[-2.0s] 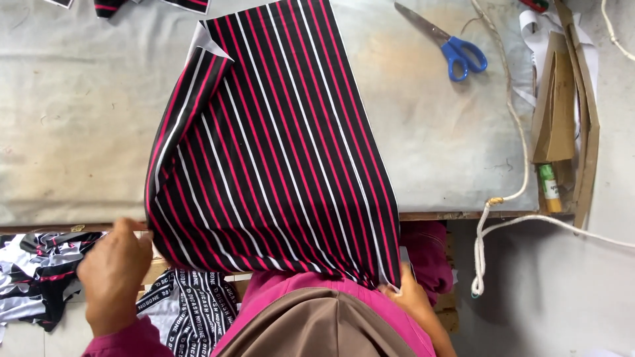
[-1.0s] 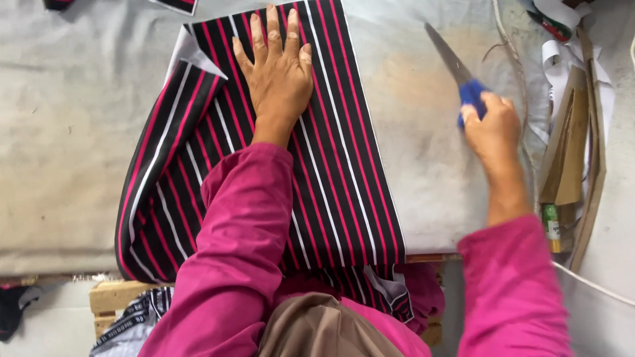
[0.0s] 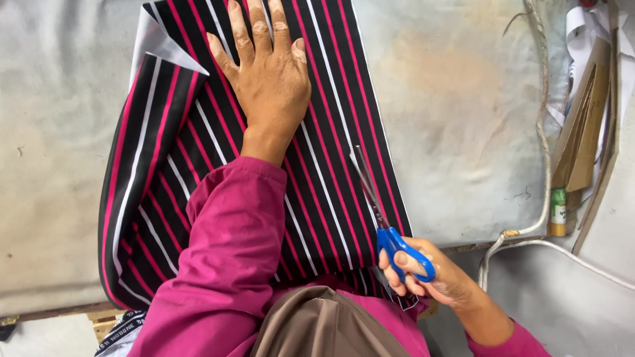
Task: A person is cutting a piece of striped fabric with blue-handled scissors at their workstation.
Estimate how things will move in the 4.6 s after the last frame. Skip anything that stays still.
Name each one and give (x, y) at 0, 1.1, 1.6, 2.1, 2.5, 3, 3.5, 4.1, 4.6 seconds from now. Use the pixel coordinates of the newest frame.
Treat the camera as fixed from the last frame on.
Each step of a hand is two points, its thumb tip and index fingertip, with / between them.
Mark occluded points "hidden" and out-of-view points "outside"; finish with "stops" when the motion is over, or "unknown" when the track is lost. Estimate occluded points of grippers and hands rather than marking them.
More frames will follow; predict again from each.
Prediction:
blue-handled scissors: (385, 228) (364, 187) (356, 170) (347, 152) (345, 142) (337, 117) (327, 93) (314, 61) (307, 49)
left hand: (296, 38)/outside (291, 25)/outside stops
right hand: (396, 256)/(382, 264) (374, 217)/(368, 227) (369, 201)/(362, 213) (361, 180)/(356, 196) (357, 169)/(354, 185) (350, 146)/(347, 164) (342, 121)/(341, 144) (328, 83)/(332, 112) (320, 75)/(329, 99)

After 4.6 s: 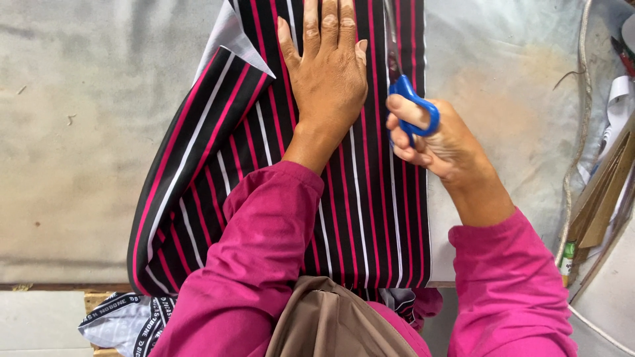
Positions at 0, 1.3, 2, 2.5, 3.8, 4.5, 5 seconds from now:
large black, pink and white striped fabric: (293, 145) (293, 145) (293, 145) (296, 145) (336, 227) (397, 250) (490, 282)
blue-handled scissors: (398, 79) (558, 151) stops
narrow strip of striped fabric: hidden (581, 240) (426, 221) hidden hidden hidden hidden
left hand: (362, 40)/outside (424, 239)/(435, 223) (409, 222)/(427, 226) (277, 98)/(204, 14) (415, 254)/(419, 207) (439, 287)/(461, 273) (393, 265)/(402, 247)

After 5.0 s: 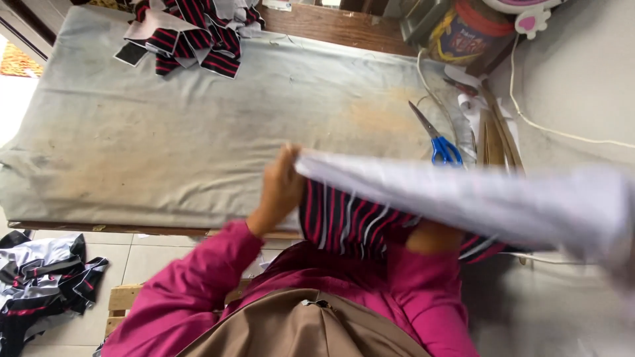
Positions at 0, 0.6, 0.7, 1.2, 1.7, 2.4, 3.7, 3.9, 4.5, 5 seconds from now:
large black, pink and white striped fabric: (397, 203) (336, 92) (340, 90) (325, 120) (328, 30) (299, 115) (308, 153) (308, 155) (305, 157) (309, 165)
blue-handled scissors: (438, 139) (438, 139) (438, 139) (438, 139) (438, 139) (438, 139) (438, 139) (438, 139) (438, 139) (439, 161)
left hand: (303, 161)/(301, 145) (300, 139)/(293, 130) (304, 140)/(293, 134) (225, 162)/(224, 164) unknown
right hand: (432, 38)/(461, 14) (385, 134)/(398, 123) (397, 134)/(415, 128) (441, 193)/(438, 198) (522, 46)/(550, 15) (404, 173)/(413, 171) (406, 208)/(400, 205) (409, 207)/(407, 204) (437, 190)/(439, 181) (439, 177)/(441, 182)

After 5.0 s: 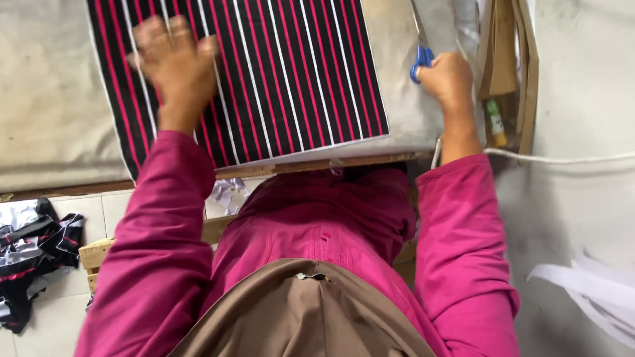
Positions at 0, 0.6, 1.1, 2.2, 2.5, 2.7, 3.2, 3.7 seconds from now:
large black, pink and white striped fabric: (243, 74) (229, 107) stops
blue-handled scissors: (424, 50) (363, 204) (359, 201) (356, 197) (362, 191) (362, 188) (362, 187) (360, 181)
left hand: (209, 41)/(173, 19) (318, 75)/(304, 44) (314, 80)/(302, 58) (328, 122)/(322, 92) stops
right hand: (424, 72)/(427, 79) (372, 231)/(354, 230) (373, 225)/(351, 228) (372, 223)/(346, 223) (367, 214)/(354, 216) (367, 209)/(357, 214) (365, 209)/(358, 215) (361, 202)/(357, 210)

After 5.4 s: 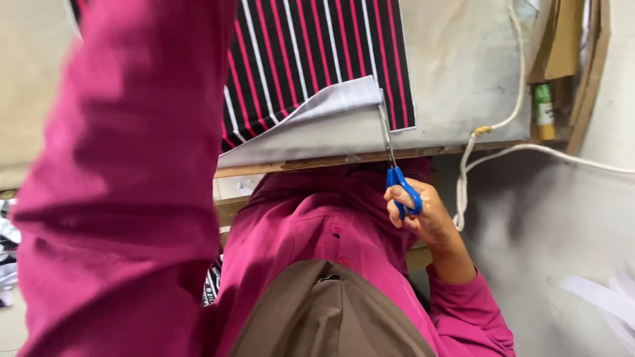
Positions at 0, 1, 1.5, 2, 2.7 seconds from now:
large black, pink and white striped fabric: (273, 60) (238, 57) (236, 52) stops
blue-handled scissors: (393, 166) (398, 166) (394, 158) (393, 148) (393, 127)
left hand: (324, 31)/outside outside unknown
right hand: (391, 186)/(386, 196) (398, 188)/(390, 197) (393, 181)/(390, 190) (390, 173)/(389, 182) (388, 148)/(390, 160)

